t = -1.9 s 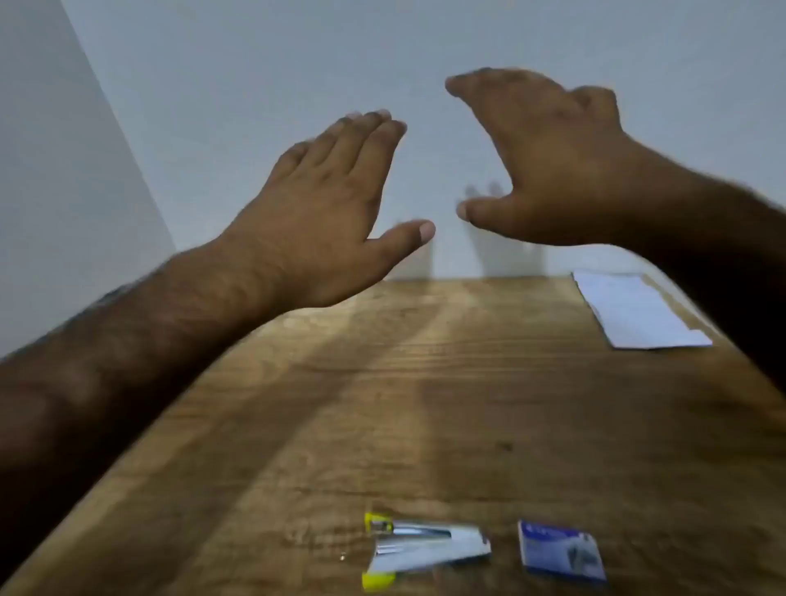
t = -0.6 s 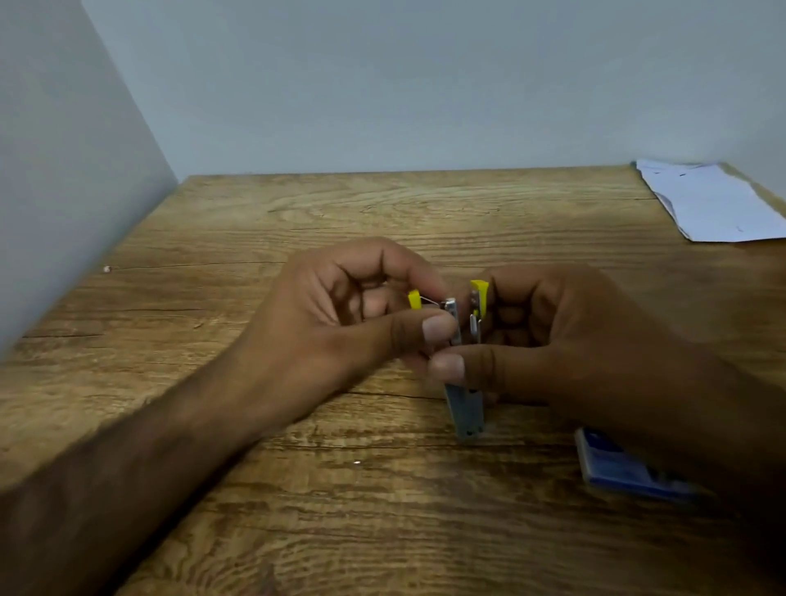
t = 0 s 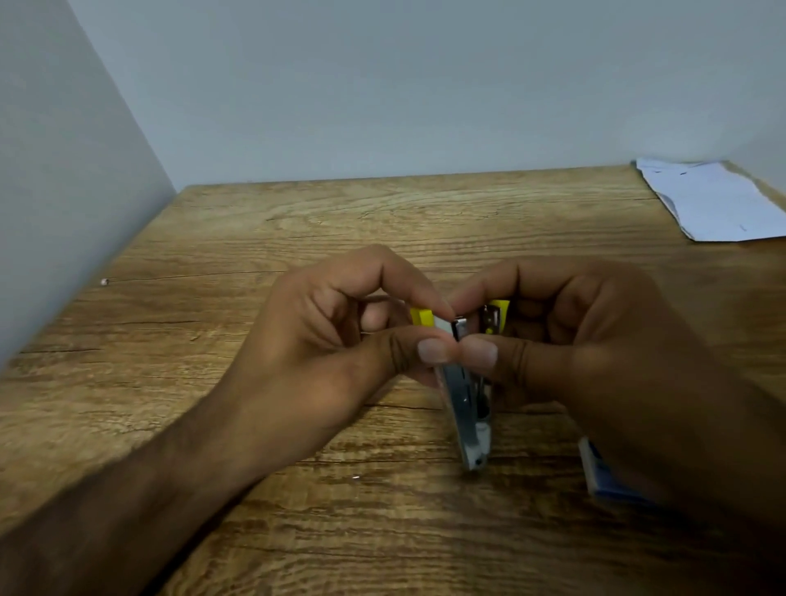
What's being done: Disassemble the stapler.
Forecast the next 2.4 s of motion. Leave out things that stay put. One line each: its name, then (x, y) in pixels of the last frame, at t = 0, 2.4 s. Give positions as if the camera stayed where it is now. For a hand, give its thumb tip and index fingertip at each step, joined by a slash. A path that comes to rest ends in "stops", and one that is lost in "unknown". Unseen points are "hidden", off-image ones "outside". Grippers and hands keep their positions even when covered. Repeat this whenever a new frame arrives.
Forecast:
metal stapler with yellow tips: (464, 375) (455, 389)
left hand: (446, 339)/(444, 314) (447, 385)/(432, 392)
right hand: (453, 357)/(449, 323) (468, 393)/(468, 371)

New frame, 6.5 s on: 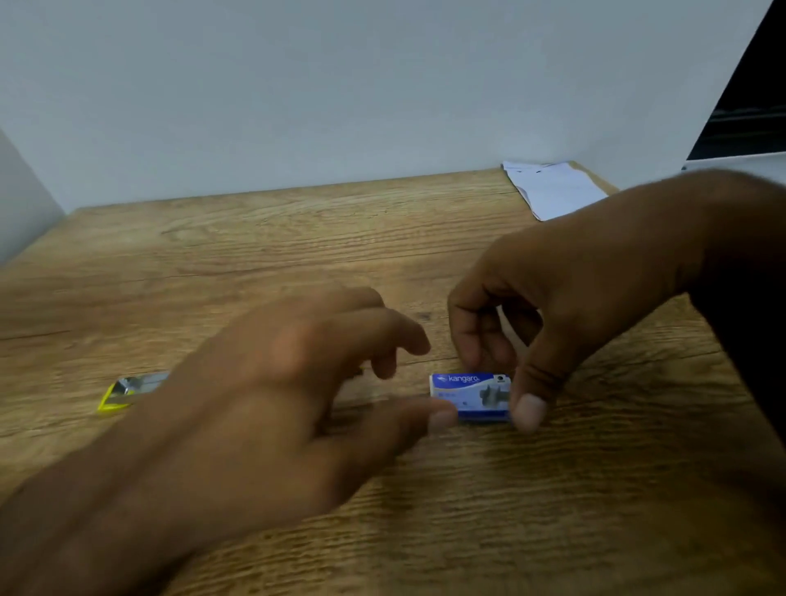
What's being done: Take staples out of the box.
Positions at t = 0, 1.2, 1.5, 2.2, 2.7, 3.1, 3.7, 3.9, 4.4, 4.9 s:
blue staple box: (472, 396) (404, 398) (418, 395) (426, 418) (425, 418) (416, 424) (418, 420) (418, 421) (424, 408) (424, 408)
short silver staple strip: hidden hidden (392, 417) hidden hidden hidden hidden (367, 430) (326, 385) (276, 363)
left hand: (470, 448)/(466, 350) (418, 455)/(402, 399) (396, 455)/(379, 400) (388, 454)/(377, 414) (388, 451)/(368, 417) (387, 455)/(369, 419) (387, 456)/(365, 427) (382, 462)/(363, 424) (350, 394)/(337, 432) (274, 365)/(332, 407)
right hand: (537, 438)/(479, 375) (449, 426)/(421, 385) (477, 424)/(440, 380) (362, 440)/(353, 447) (365, 441)/(349, 440) (368, 433)/(342, 450) (360, 416)/(365, 432) (360, 409)/(369, 425) (323, 351)/(324, 373) (296, 374)/(262, 370)

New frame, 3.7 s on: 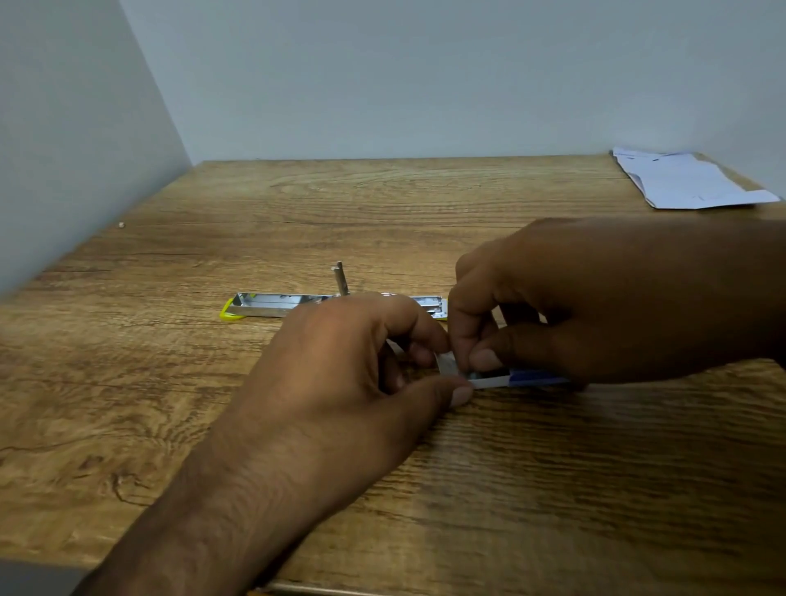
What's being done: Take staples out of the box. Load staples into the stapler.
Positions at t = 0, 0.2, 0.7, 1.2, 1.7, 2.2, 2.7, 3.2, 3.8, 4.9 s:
metal stapler with yellow tips: (336, 300) (336, 300) (336, 300) (336, 300) (336, 300) (380, 304) (388, 309) (385, 308) stops
blue staple box: (510, 377) (511, 376) (519, 364) stops
short silver staple strip: hidden (465, 369) (440, 309) (401, 276) (437, 247) (407, 270) (399, 297) (397, 303) (397, 303) hidden
left hand: (482, 397)/(462, 367) (480, 399)/(461, 364) (462, 322)/(441, 360) (400, 277)/(440, 334) (302, 208)/(340, 265) (379, 316)/(376, 298) (404, 327)/(392, 304) stops
right hand: (457, 356)/(462, 371) (457, 350)/(468, 364) (442, 277)/(437, 301) (415, 293)/(391, 278) (445, 263)/(423, 252) (420, 283)/(401, 274) (401, 301)/(391, 290) (412, 320)/(384, 288) (423, 305)/(395, 307) (437, 318)/(376, 310)

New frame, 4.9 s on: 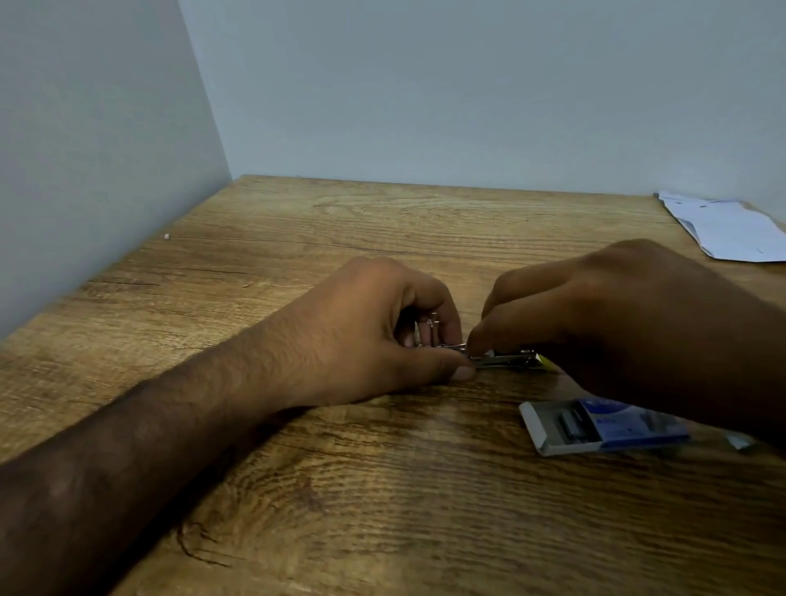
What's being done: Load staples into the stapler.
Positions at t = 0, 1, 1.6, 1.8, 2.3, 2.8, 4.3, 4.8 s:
metal stapler with yellow tips: (464, 354) (446, 356) stops
left hand: (478, 373)/(457, 348) (485, 327)/(468, 314) (477, 344)/(460, 325) (478, 324)/(465, 313) (479, 313)/(471, 295) (479, 324)/(470, 305) (437, 365)/(468, 301) (436, 365)/(466, 297)
right hand: (503, 363)/(443, 352) (500, 303)/(471, 294) (494, 332)/(456, 310) (502, 307)/(471, 287) (488, 298)/(470, 281) (486, 313)/(452, 287) unknown

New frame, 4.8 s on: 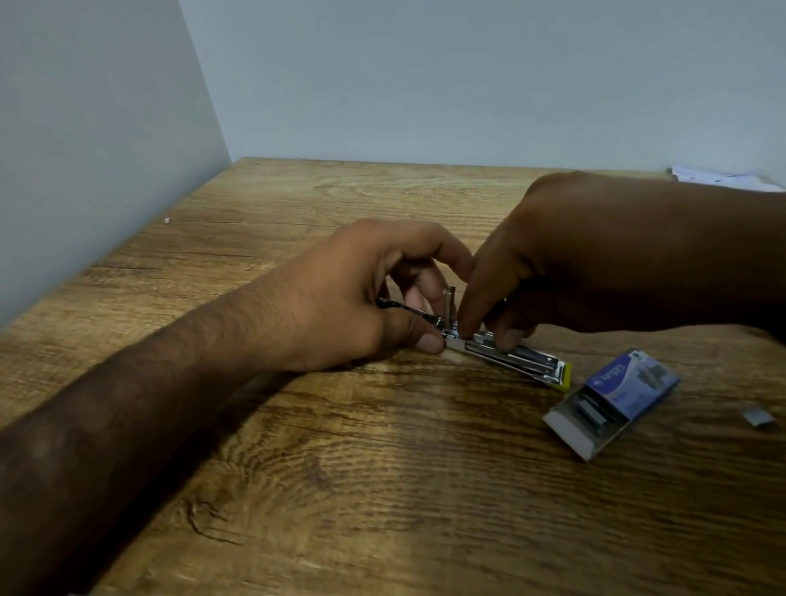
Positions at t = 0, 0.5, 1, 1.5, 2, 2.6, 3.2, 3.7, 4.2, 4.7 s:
metal stapler with yellow tips: (454, 338) (448, 330) (452, 327) (452, 327) (458, 324) (471, 317) (478, 321) (479, 322) (479, 325) (471, 322)
short silver staple strip: hidden (489, 340) (507, 337) hidden hidden hidden hidden hidden hidden hidden
left hand: (444, 345)/(474, 275) (441, 344)/(469, 275) (441, 343)/(463, 292) (441, 342)/(454, 312) (449, 337)/(456, 316) (462, 302)/(480, 281) (469, 305)/(483, 287) (470, 310)/(485, 290) (473, 312)/(489, 296) (462, 304)/(474, 285)

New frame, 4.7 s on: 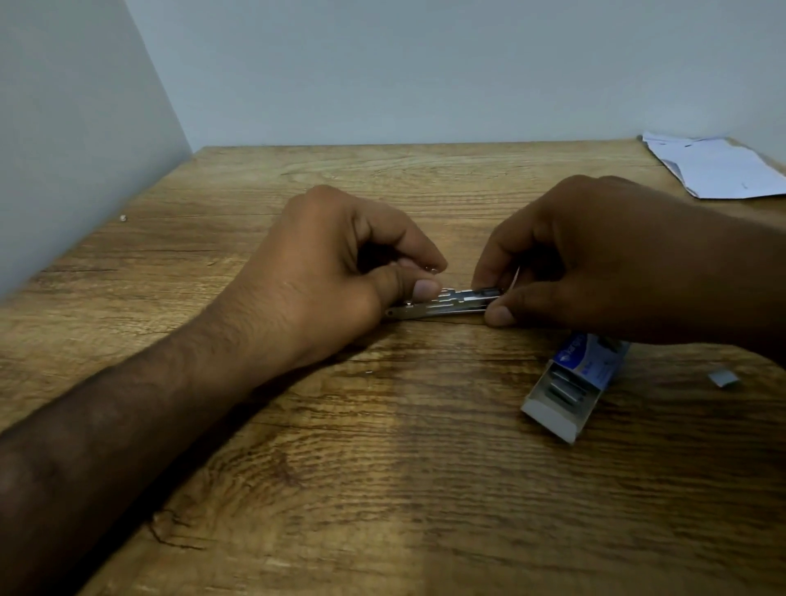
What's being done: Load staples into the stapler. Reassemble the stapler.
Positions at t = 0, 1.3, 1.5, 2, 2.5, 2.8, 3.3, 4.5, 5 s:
metal stapler with yellow tips: (436, 304) (425, 258) (426, 258) (425, 240) (449, 215) (482, 201) (462, 184) (482, 210) (462, 206)
left hand: (432, 286)/(442, 266) (412, 274)/(398, 198) (417, 257)/(412, 213) (419, 221)/(438, 181) (460, 167)/(494, 144) (508, 150)/(547, 128) (465, 155)/(495, 113) (466, 223)/(478, 205) (456, 189)/(465, 174)
right hand: (477, 323)/(472, 299) (474, 251)/(468, 235) (477, 229)/(459, 215) (470, 267)/(448, 243) (451, 273)/(422, 249) (458, 252)/(424, 226) (499, 219)/(470, 199) (489, 247)/(482, 182) (505, 189)/(495, 166)

